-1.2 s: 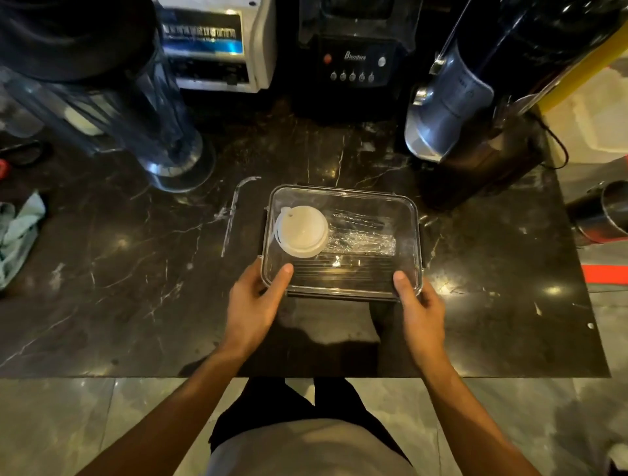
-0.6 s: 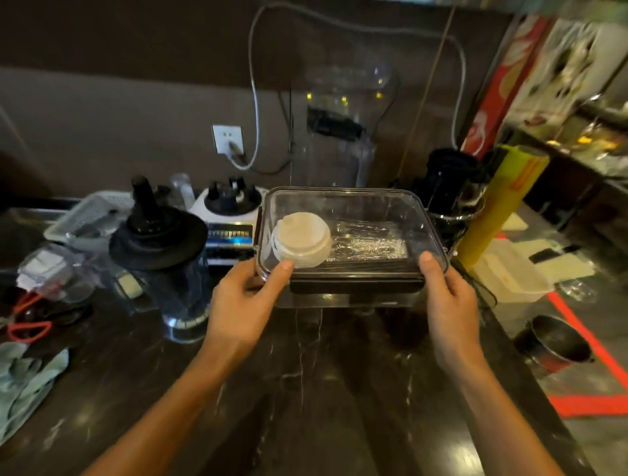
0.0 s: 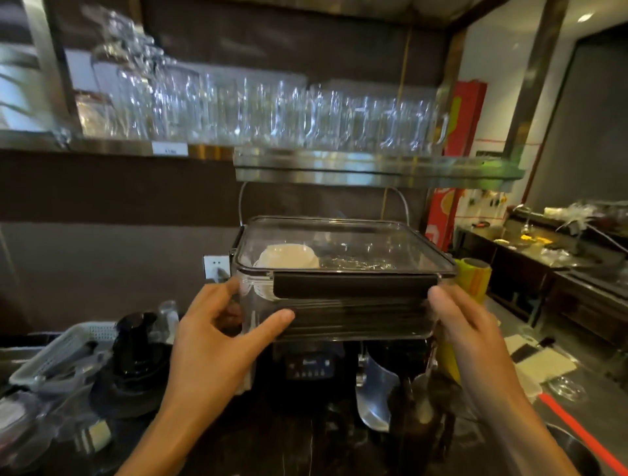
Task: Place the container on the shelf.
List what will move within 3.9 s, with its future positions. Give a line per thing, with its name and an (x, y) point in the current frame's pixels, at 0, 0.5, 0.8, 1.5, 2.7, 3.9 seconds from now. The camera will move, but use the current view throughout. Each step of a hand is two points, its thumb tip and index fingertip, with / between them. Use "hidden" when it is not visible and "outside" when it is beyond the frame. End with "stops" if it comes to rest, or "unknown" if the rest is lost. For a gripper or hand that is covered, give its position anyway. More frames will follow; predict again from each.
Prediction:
clear lidded plastic container: (341, 282) (387, 166) (430, 118) (440, 124) (432, 130) (428, 130)
left hand: (281, 323)/(263, 285) (318, 185)/(286, 142) (373, 118)/(328, 110) (405, 129)/(377, 122) (411, 142)/(376, 122) (399, 149)/(378, 126)
right hand: (432, 290)/(409, 295) (477, 190)/(463, 181) (524, 126)/(520, 109) (497, 124)/(490, 118) (472, 145)/(480, 134) (466, 145)/(472, 142)

